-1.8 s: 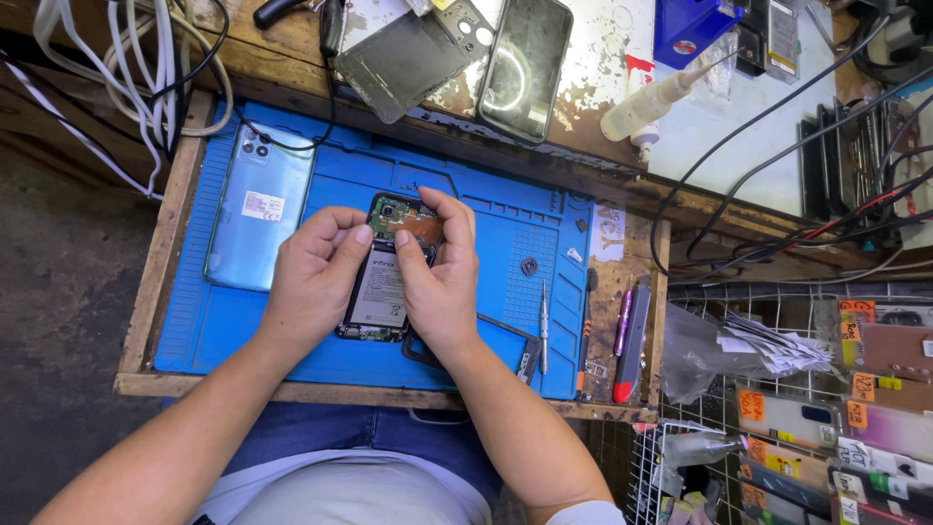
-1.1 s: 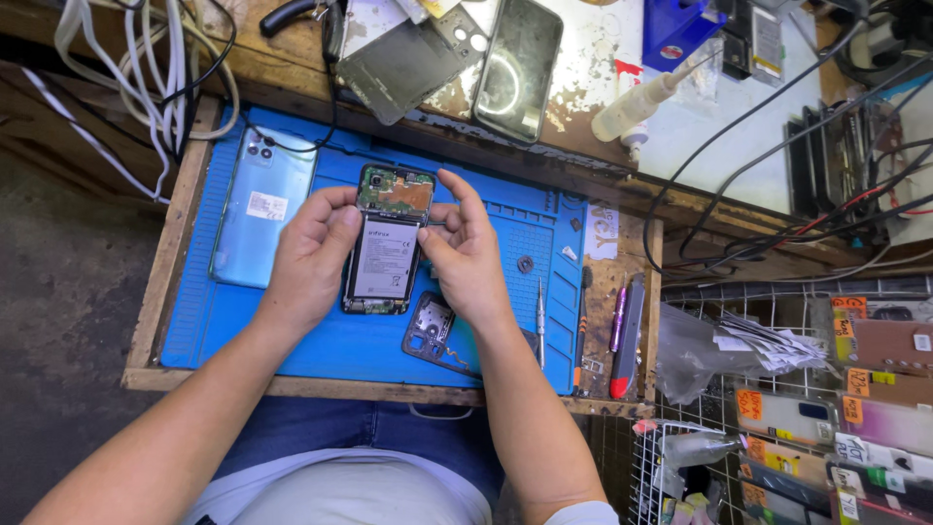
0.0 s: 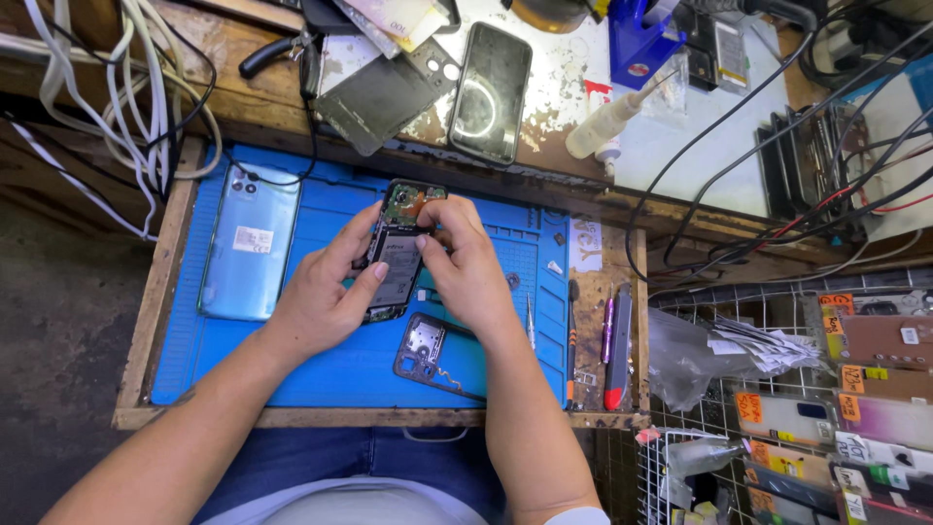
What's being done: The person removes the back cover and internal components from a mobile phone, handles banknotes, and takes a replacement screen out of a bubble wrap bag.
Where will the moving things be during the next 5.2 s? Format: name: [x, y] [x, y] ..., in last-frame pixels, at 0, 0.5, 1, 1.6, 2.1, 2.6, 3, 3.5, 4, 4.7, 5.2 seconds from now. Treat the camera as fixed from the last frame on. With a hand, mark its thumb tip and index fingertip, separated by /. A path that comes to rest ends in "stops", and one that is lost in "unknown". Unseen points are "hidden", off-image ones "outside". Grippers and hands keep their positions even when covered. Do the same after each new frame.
opened phone with exposed battery: [398, 251] [393, 248] [393, 247] [392, 242] [371, 223] [347, 214] [345, 215] [337, 213] [372, 247] [377, 251] [360, 235]
left hand: [381, 269]/[379, 202] [379, 262]/[378, 199] [376, 263]/[377, 201] [375, 256]/[373, 197] [353, 230]/[351, 192] [291, 192]/[356, 183] [298, 195]/[355, 184] [284, 191]/[353, 183] [336, 229]/[383, 213] [349, 237]/[391, 223] [320, 214]/[374, 197]
right hand: [422, 241]/[423, 223] [417, 238]/[422, 216] [414, 238]/[419, 227] [413, 233]/[416, 215] [426, 225]/[434, 202] [377, 281]/[385, 223] [366, 280]/[365, 241] [366, 287]/[350, 250] [397, 250]/[399, 218] [397, 249]/[401, 227] [416, 240]/[411, 226]

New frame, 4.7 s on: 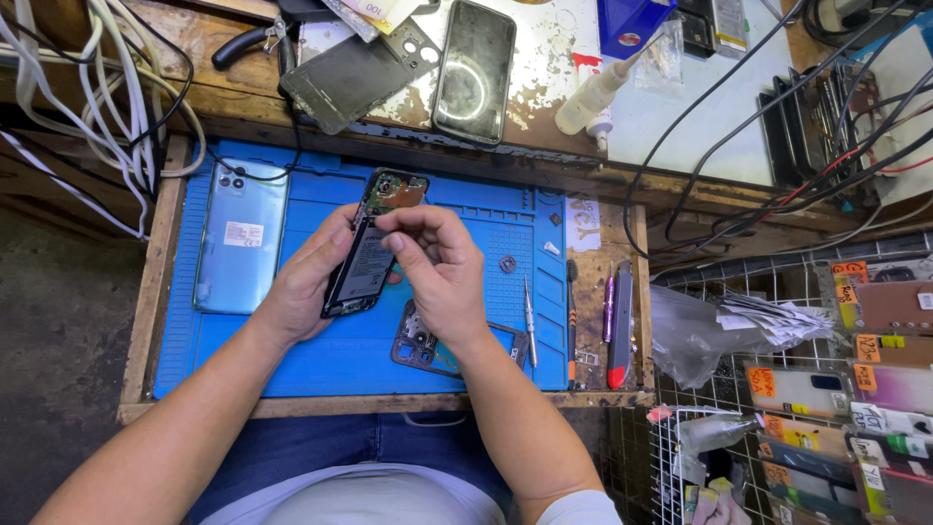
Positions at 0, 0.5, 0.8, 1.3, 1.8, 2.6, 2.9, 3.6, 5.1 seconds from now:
opened phone with exposed battery: [373, 242] [355, 227] [328, 209] [334, 213] [331, 205] [331, 205] [312, 200] [302, 199] [335, 210]
grey and red utility knife: [621, 325] [621, 325] [621, 325] [621, 325] [621, 325] [621, 325] [621, 325] [619, 305] [505, 338]
left hand: [343, 229]/[385, 214] [313, 208]/[367, 189] [277, 189]/[343, 175] [285, 197]/[349, 186] [289, 200]/[338, 189] [291, 201]/[335, 188] [269, 191]/[326, 170] [256, 188]/[319, 166] [279, 191]/[360, 171]
right hand: [393, 239]/[396, 217] [411, 230]/[406, 216] [362, 266]/[365, 246] [330, 289]/[332, 275] [335, 275]/[329, 253] [332, 274]/[330, 249] [340, 270]/[341, 242] [589, 326]/[592, 317] [520, 326]/[522, 287]

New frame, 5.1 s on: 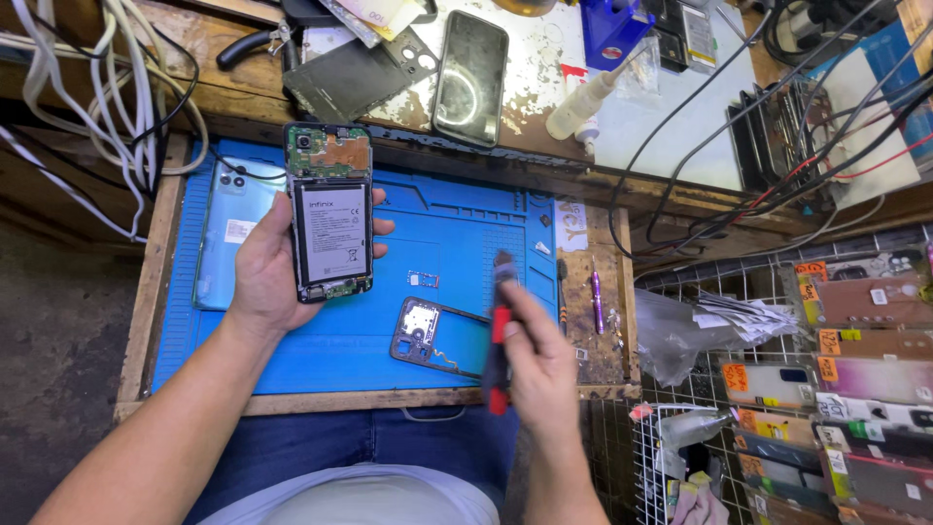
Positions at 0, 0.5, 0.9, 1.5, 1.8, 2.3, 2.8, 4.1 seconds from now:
opened phone with exposed battery: [331, 211] [334, 212] [332, 211] [315, 205] [311, 204] [332, 214] [331, 212] [278, 198]
grey and red utility knife: [500, 335] [480, 357] [567, 336] [607, 358] [603, 368] [421, 341] [402, 333] [336, 368]
left hand: [276, 191]/[355, 174] [279, 190]/[358, 175] [275, 190]/[355, 172] [262, 187]/[341, 167] [258, 187]/[337, 167] [272, 195]/[352, 173] [279, 201]/[350, 177] [277, 205]/[256, 175]
right hand: [511, 326]/[512, 287] [455, 353]/[452, 296] [551, 318]/[551, 288] [589, 332]/[598, 313] [580, 342]/[590, 328] [378, 325]/[382, 300] [361, 316]/[364, 296] [316, 315]/[331, 298]

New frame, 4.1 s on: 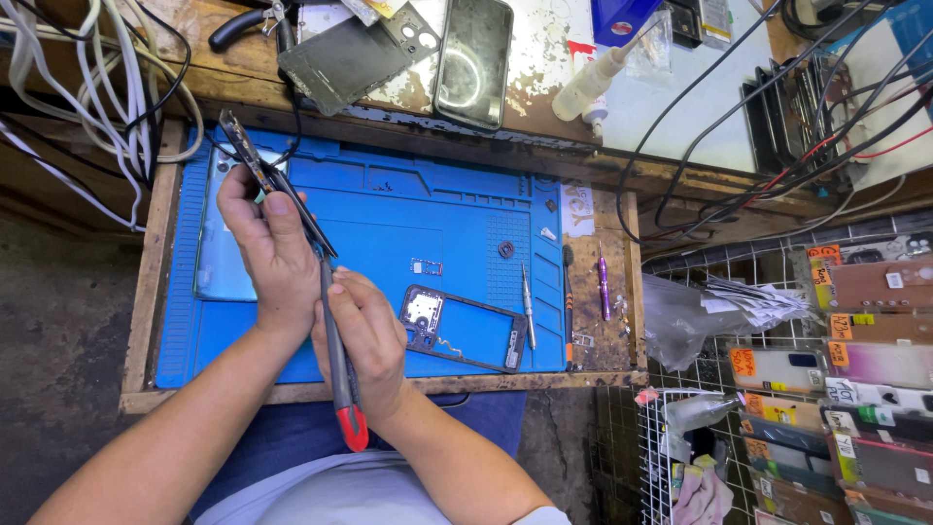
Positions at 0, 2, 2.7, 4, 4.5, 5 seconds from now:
opened phone with exposed battery: [278, 185] [370, 275] [357, 274] [350, 279] stops
grey and red utility knife: [340, 357] hidden [589, 277] stops
bubble wrap bag with screen: [360, 12] outside outside [389, 7] [338, 45] [339, 113]
yellow and purple banknotes: [388, 6] hidden outside outside outside [355, 17]
dark grey phone back cover: [359, 58] [359, 58] [359, 58] [349, 112] [353, 85] [353, 85]
left hand: [277, 193]/[255, 162] [353, 247]/[383, 265] [339, 243]/[367, 232] [322, 140]/[342, 168] [280, 109]/[286, 103] [314, 152]/[317, 135]
right hand: [319, 304]/[333, 287] outside outside [432, 7]/outside [418, 61]/[410, 26] [421, 105]/[404, 82]

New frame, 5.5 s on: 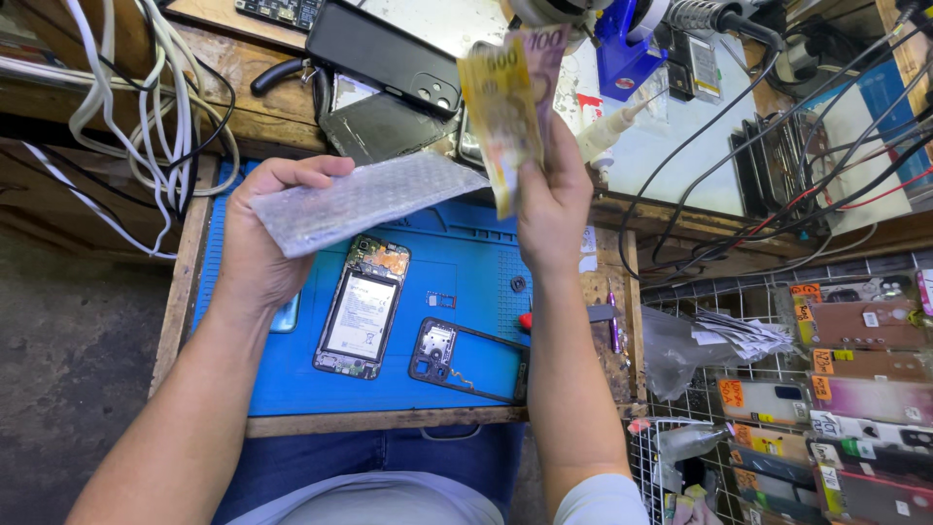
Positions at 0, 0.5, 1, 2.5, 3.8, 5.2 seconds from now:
bubble wrap bag with screen: [364, 200] [408, 257] [437, 246] [456, 254] [448, 252] [430, 256]
yellow and purple banknotes: [512, 105] [457, 184] [501, 175] [511, 169] [489, 166] [525, 208]
left hand: [319, 190]/[317, 180] [373, 263]/[375, 243] [366, 274]/[392, 212] [404, 310]/[424, 255] [418, 323]/[431, 233] [410, 294]/[422, 235]
right hand: [524, 162]/[536, 108] [516, 236]/[490, 224] [515, 231]/[515, 213] [519, 225]/[518, 204] [498, 249]/[493, 219] [522, 240]/[535, 203]

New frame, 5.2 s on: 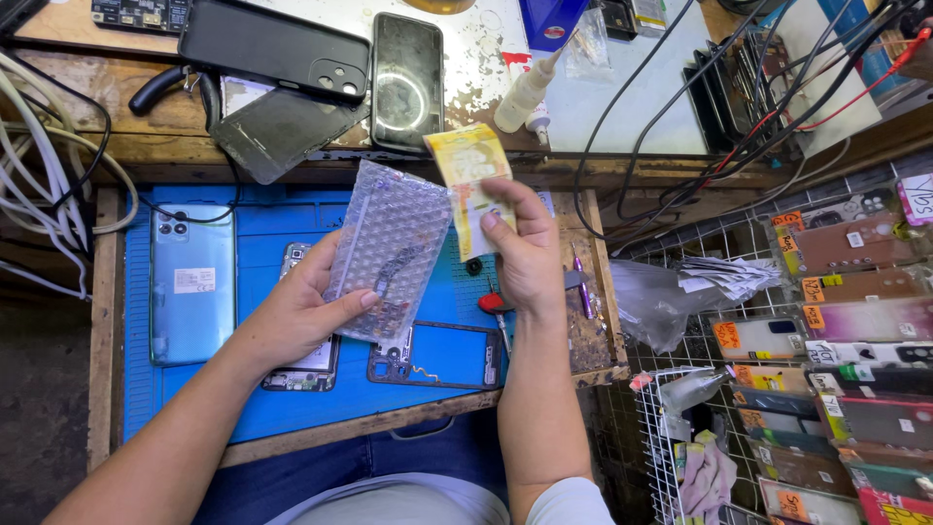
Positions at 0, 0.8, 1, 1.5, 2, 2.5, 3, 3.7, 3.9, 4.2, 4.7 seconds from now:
bubble wrap bag with screen: [388, 252] [387, 247] [383, 245] [329, 201] [179, 159] [152, 164] [210, 171] [360, 279] [352, 267] [352, 264] [380, 305]
yellow and purple banknotes: [475, 187] [498, 194] [486, 209] [516, 157] [336, 1] outside outside stops
left hand: [373, 296]/[376, 232] [371, 283]/[379, 225] [371, 283]/[379, 227] [318, 259]/[307, 189] [231, 212]/[182, 166] [205, 214]/[152, 172] [245, 219]/[207, 174] [348, 291]/[326, 267] [328, 270]/[320, 262] [334, 269]/[337, 261] [393, 356]/[421, 265]
right hand: [481, 220]/[488, 179] [500, 227]/[514, 165] [497, 223]/[503, 186] [525, 196]/[519, 194] outside outside outside [423, 279]/[427, 274] [428, 285]/[425, 270] [427, 278]/[430, 272] [441, 294]/[443, 288]

